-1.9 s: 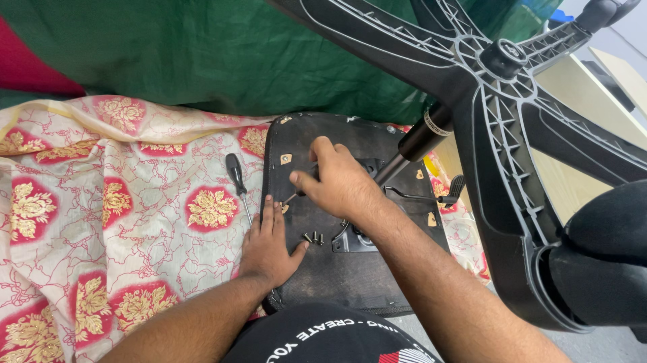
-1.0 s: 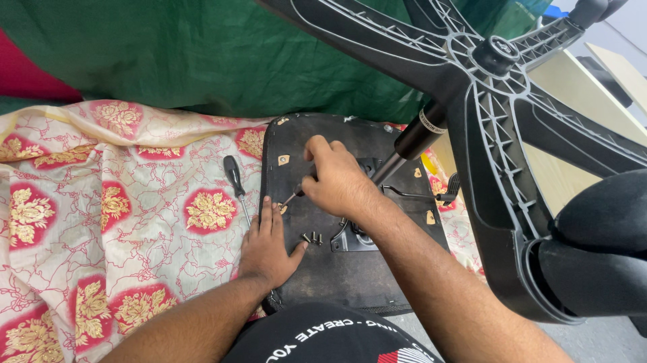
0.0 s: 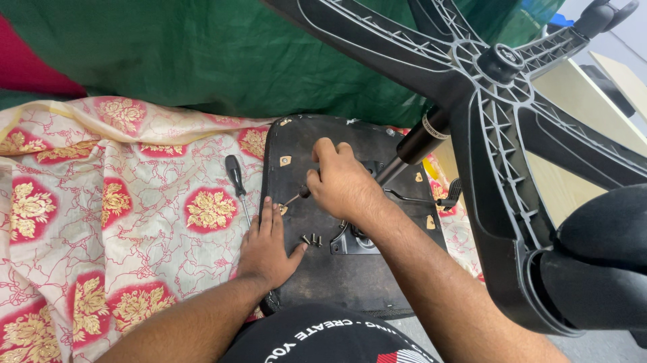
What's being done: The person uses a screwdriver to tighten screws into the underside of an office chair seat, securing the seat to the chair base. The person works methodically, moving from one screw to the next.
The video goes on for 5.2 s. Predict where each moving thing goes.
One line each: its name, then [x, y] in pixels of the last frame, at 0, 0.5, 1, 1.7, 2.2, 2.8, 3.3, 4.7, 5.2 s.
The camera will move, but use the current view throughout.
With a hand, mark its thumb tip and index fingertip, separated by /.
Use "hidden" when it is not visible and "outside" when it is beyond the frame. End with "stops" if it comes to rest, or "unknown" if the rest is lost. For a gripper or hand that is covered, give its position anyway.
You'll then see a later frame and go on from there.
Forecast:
right hand: [315, 176]/[320, 156] [316, 175]/[323, 158] [311, 175]/[318, 160] [306, 185]/[305, 166] [308, 178]/[315, 160] [306, 175]/[309, 156] [300, 178]/[305, 158] [301, 166]/[311, 157] [307, 175]/[306, 156]

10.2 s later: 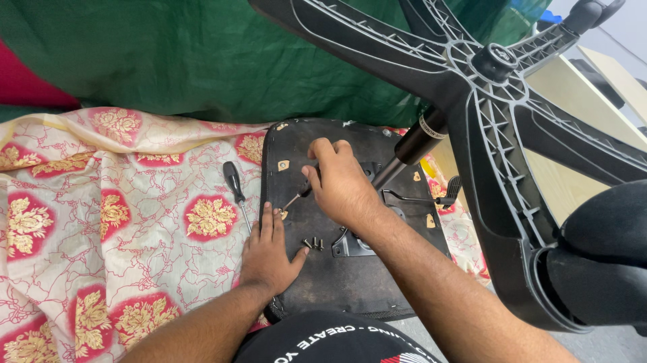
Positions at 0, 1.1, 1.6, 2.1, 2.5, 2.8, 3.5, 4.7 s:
right hand: [308, 172]/[313, 154] [312, 173]/[323, 158] [312, 180]/[318, 166] [304, 188]/[304, 164] [307, 182]/[305, 164] [311, 170]/[320, 159] [303, 189]/[302, 163] [303, 190]/[296, 165]

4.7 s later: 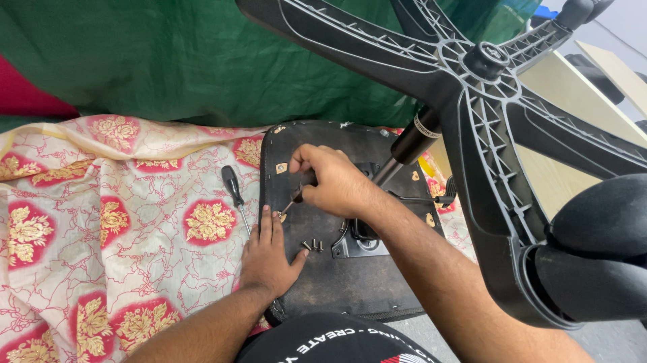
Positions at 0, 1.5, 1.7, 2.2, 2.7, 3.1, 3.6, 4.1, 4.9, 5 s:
black-handled screwdriver: [300, 195] [335, 191] [344, 194] [345, 200] [340, 199] stops
left hand: [304, 252]/[273, 213] [284, 213]/[289, 208] [285, 212]/[286, 208] [295, 220]/[289, 198] [296, 212]/[285, 205] [274, 219]/[288, 207] [300, 220]/[284, 203] [296, 218]/[282, 205] [297, 223]/[287, 197] [292, 222]/[291, 205]
right hand: [301, 191]/[294, 166] [351, 182]/[358, 174] [362, 185]/[369, 178] [360, 191]/[366, 183] [353, 188]/[358, 180] stops

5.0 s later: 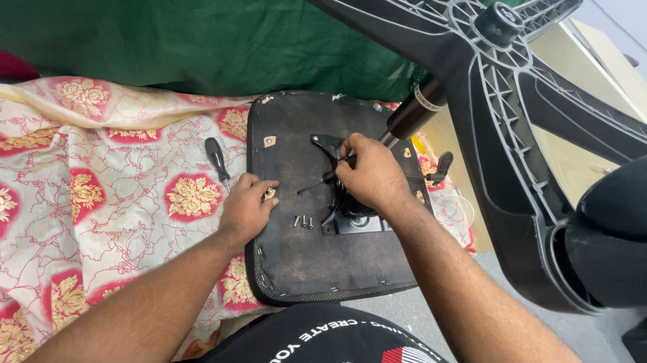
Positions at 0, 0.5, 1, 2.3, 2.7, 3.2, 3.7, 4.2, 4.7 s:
black-handled screwdriver: [330, 176] [330, 177] [331, 177] [329, 176] [316, 138] [303, 130] [299, 124] [297, 122] [293, 124]
metal screw: [269, 193] [269, 191] [270, 190] [296, 198] [302, 214] stops
left hand: [278, 200]/[277, 183] [279, 197]/[271, 179] [277, 197]/[265, 191] [301, 206]/[292, 194] [299, 204]/[296, 188] [291, 178]/[270, 144] stops
right hand: [344, 168]/[347, 157] [344, 167]/[348, 158] [344, 167]/[349, 158] [342, 167]/[349, 157] [334, 136]/[340, 124] [312, 125]/[320, 112] [302, 108]/[318, 107] [301, 105]/[315, 105] [297, 117]/[306, 105]

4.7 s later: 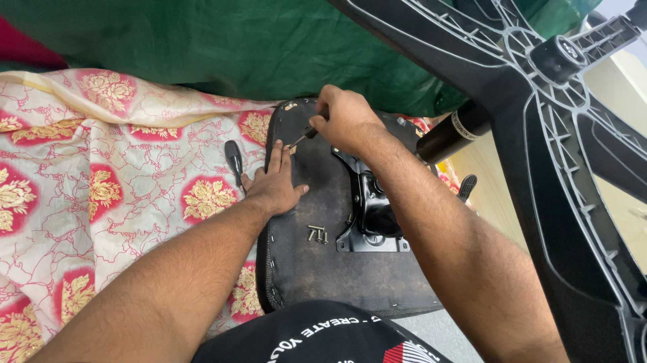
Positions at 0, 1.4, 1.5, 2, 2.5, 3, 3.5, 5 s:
right hand: [315, 123]/[325, 111] [314, 117]/[322, 103] [315, 121]/[318, 102] [315, 120]/[316, 101] [324, 125]/[318, 106] [319, 123]/[314, 103] [312, 118]/[319, 97] [317, 112]/[325, 98]

